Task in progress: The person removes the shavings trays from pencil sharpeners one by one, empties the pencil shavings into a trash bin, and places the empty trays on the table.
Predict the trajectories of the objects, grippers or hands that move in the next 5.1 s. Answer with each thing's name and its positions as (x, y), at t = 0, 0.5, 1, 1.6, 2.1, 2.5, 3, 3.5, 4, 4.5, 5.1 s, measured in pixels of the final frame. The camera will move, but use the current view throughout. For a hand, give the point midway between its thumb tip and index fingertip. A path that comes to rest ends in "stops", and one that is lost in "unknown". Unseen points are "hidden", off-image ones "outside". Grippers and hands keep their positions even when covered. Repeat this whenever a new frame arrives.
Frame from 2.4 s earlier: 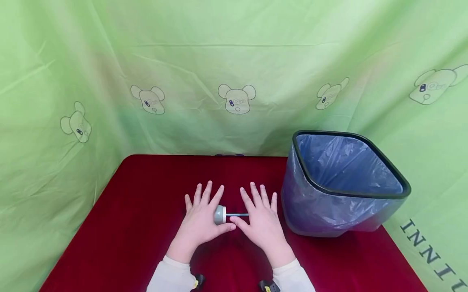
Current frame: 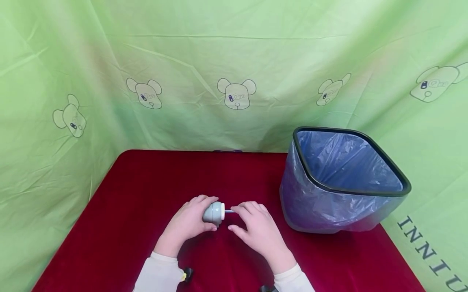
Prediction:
light blue pencil sharpener with pencil inserted: (214, 213) (214, 212) (215, 210) (213, 207) (213, 204) (214, 205) (218, 207) (223, 210) (226, 210) (229, 208) (230, 210)
left hand: (221, 215) (221, 215) (221, 212) (219, 208) (221, 205) (222, 206) (226, 208) (232, 211) (235, 210) (236, 207) (237, 211)
right hand: (236, 220) (236, 220) (237, 221) (244, 218) (247, 217) (246, 218) (242, 220) (237, 218) (238, 217) (240, 217) (242, 220)

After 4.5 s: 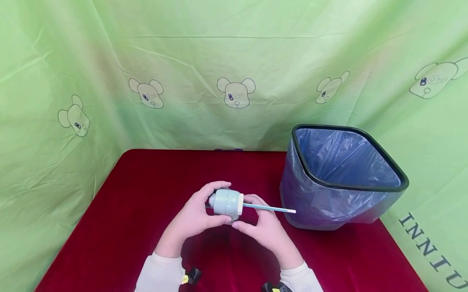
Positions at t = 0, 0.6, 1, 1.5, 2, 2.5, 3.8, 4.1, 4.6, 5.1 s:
light blue pencil sharpener with pencil inserted: (227, 204) (229, 206) (229, 207) (228, 207) (226, 207) (224, 205) (221, 205) (220, 205) (218, 204) (216, 202)
left hand: (235, 203) (236, 207) (236, 209) (235, 209) (233, 209) (231, 206) (228, 206) (228, 206) (225, 205) (224, 203)
right hand: (240, 213) (241, 217) (241, 217) (240, 217) (239, 218) (244, 215) (245, 215) (246, 215) (247, 215) (249, 214)

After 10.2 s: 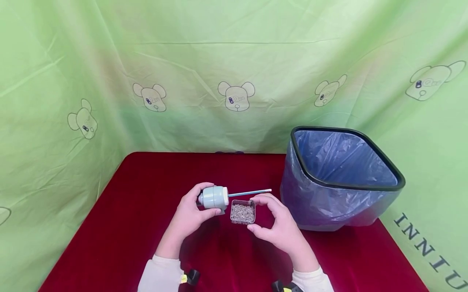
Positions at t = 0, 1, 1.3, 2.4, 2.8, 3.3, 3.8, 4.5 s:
light blue pencil sharpener with pencil inserted: (214, 198) (216, 203) (216, 204) (217, 209) stops
left hand: (221, 200) (223, 205) (223, 207) (223, 211) (223, 213) stops

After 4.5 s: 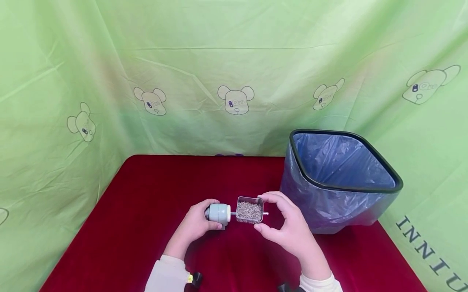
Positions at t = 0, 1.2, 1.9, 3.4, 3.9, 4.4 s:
clear plastic shavings tray: (249, 210) (250, 202) (251, 195) (255, 185) (258, 181) (263, 172)
right hand: (262, 214) (263, 205) (264, 198) (269, 188) (271, 185) (278, 177)

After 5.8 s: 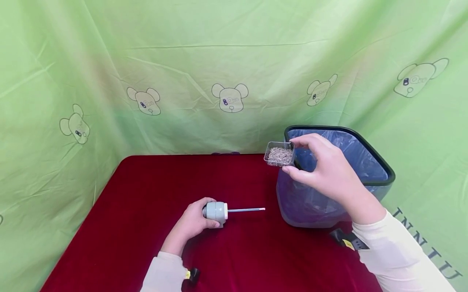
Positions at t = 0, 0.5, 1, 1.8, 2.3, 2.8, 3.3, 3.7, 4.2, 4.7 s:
clear plastic shavings tray: (279, 154) (286, 151) (295, 147) (305, 142) (312, 139) (313, 135) (318, 134) (318, 135) (322, 136) (321, 139)
right hand: (294, 158) (302, 155) (310, 152) (321, 145) (328, 142) (327, 137) (331, 135) (331, 135) (334, 136) (333, 140)

